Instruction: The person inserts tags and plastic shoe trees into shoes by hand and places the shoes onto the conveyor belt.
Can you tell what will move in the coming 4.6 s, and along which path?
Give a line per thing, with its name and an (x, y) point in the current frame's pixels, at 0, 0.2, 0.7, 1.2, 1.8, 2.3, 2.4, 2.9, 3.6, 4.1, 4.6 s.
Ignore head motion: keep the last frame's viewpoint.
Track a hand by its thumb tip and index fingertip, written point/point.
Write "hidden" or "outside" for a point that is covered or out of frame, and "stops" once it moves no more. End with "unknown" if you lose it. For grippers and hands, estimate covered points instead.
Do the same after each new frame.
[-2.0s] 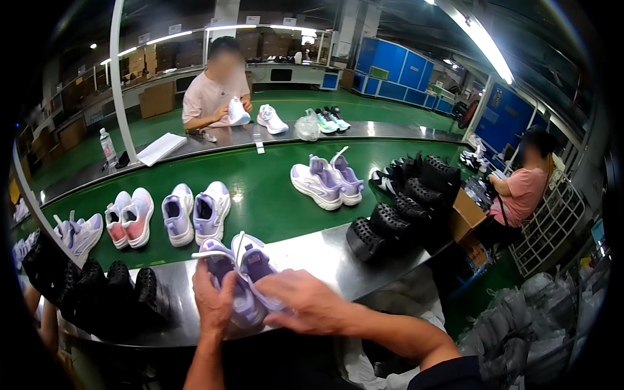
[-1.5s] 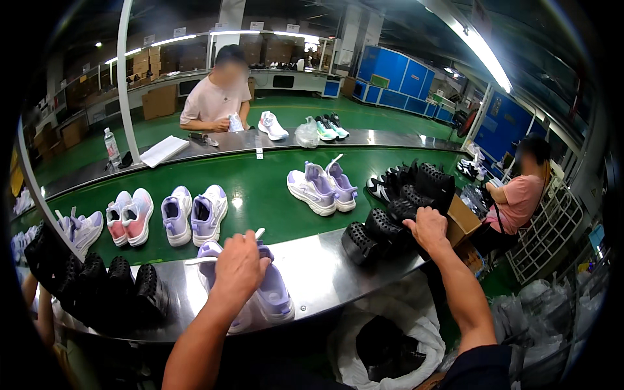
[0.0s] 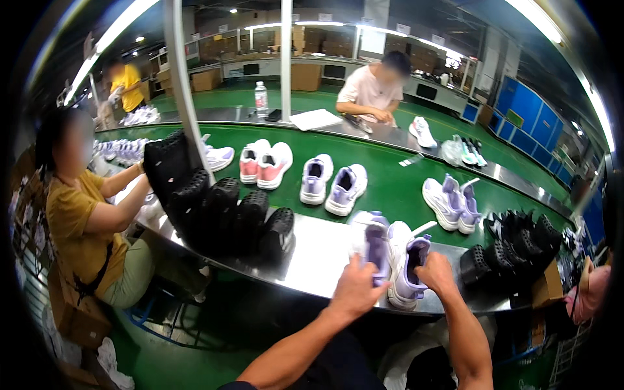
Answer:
white and purple sneaker: (371, 249) (376, 250) (376, 250) (376, 250) (380, 267) (379, 269) (382, 260) (368, 211) (355, 189) stops
white and purple sneaker: (407, 263) (419, 257) (419, 257) (419, 257) (419, 257) (419, 257) (419, 257) (402, 221) (380, 200) stops
white and purple sneaker: (442, 203) (442, 203) (442, 203) (442, 203) (442, 203) (442, 203) (442, 203) (442, 203) (431, 199) (422, 244) (415, 263)
white and purple sneaker: (467, 208) (467, 208) (467, 208) (467, 208) (467, 208) (467, 208) (467, 208) (467, 208) (456, 199) (446, 246) (430, 266)
black perforated plastic shoe tree: hidden (222, 201) (284, 197) (370, 287) hidden hidden hidden hidden hidden hidden hidden
left hand: (389, 290)/(372, 270) (347, 266)/(335, 245) (301, 237)/(281, 221) (365, 256)/(368, 248) (387, 243)/(383, 242) (378, 247)/(374, 238) (381, 272)/(377, 253) (389, 252)/(385, 245) (380, 282)/(376, 262) (383, 280)/(378, 249) (391, 247)/(391, 226)
right hand: (418, 270)/(427, 268) (423, 269)/(438, 264) (381, 276)/(379, 263) (371, 315)/(392, 292) (387, 266)/(399, 265) (393, 256)/(398, 249) (428, 255)/(438, 247) (415, 284)/(430, 273) (435, 223)/(443, 202) (411, 274)/(421, 271) (521, 262)/(532, 264)

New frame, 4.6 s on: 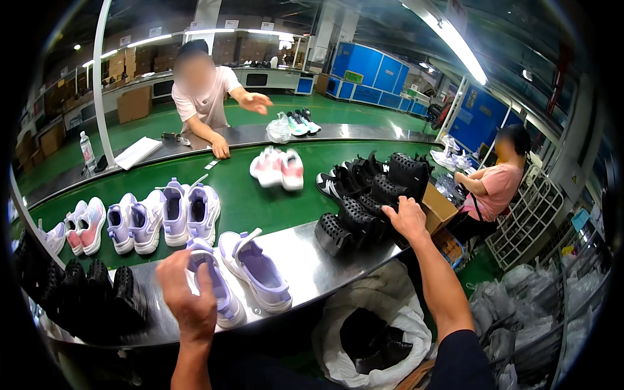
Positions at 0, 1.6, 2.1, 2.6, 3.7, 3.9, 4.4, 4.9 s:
white and purple sneaker: (216, 285) (210, 281) (200, 275) (200, 275) (236, 286) (240, 286) (233, 297) (235, 298)
white and purple sneaker: (256, 270) (273, 262) (291, 251) stops
black perforated plastic shoe tree: (392, 192) (277, 256) hidden hidden hidden hidden hidden hidden
black perforated plastic shoe tree: hidden hidden (52, 288) (224, 306) (239, 279) hidden hidden hidden
white paper tag: hidden hidden hidden hidden (221, 263) (221, 263) (220, 273) (223, 299)
left hand: (204, 269)/(190, 250) (249, 304)/(224, 289) (93, 287)/(73, 280) (241, 352)/(210, 328) (226, 263)/(227, 264) (231, 264)/(231, 264) (222, 295)/(217, 280) (221, 294)/(214, 277)
right hand: (384, 208)/(400, 203) (286, 261)/(293, 254) (278, 275)/(284, 267) (232, 328)/(223, 316) (250, 288)/(253, 276) (246, 281)/(246, 276) (241, 285)/(241, 254) (238, 284)/(227, 281)

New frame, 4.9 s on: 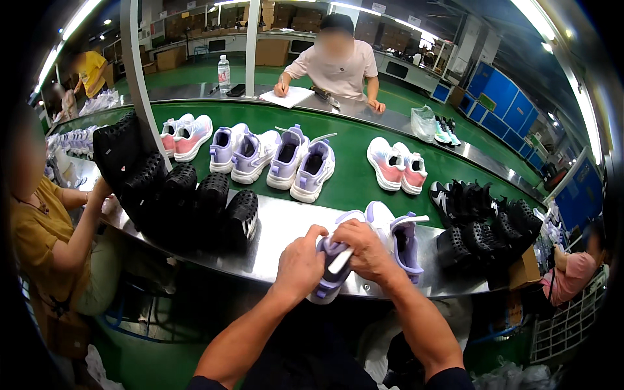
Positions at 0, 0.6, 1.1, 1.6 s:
white and purple sneaker: (333, 263) (339, 261) (346, 259) (338, 266)
white paper tag: (340, 260) (355, 257) (395, 229) (398, 251)
left hand: (321, 253)/(323, 236) (330, 259)/(341, 236) (341, 254)/(352, 252) (319, 279)/(303, 253)
right hand: (343, 252)/(336, 245) (362, 249)/(363, 236) (374, 238)/(375, 243) (371, 256)/(370, 257)

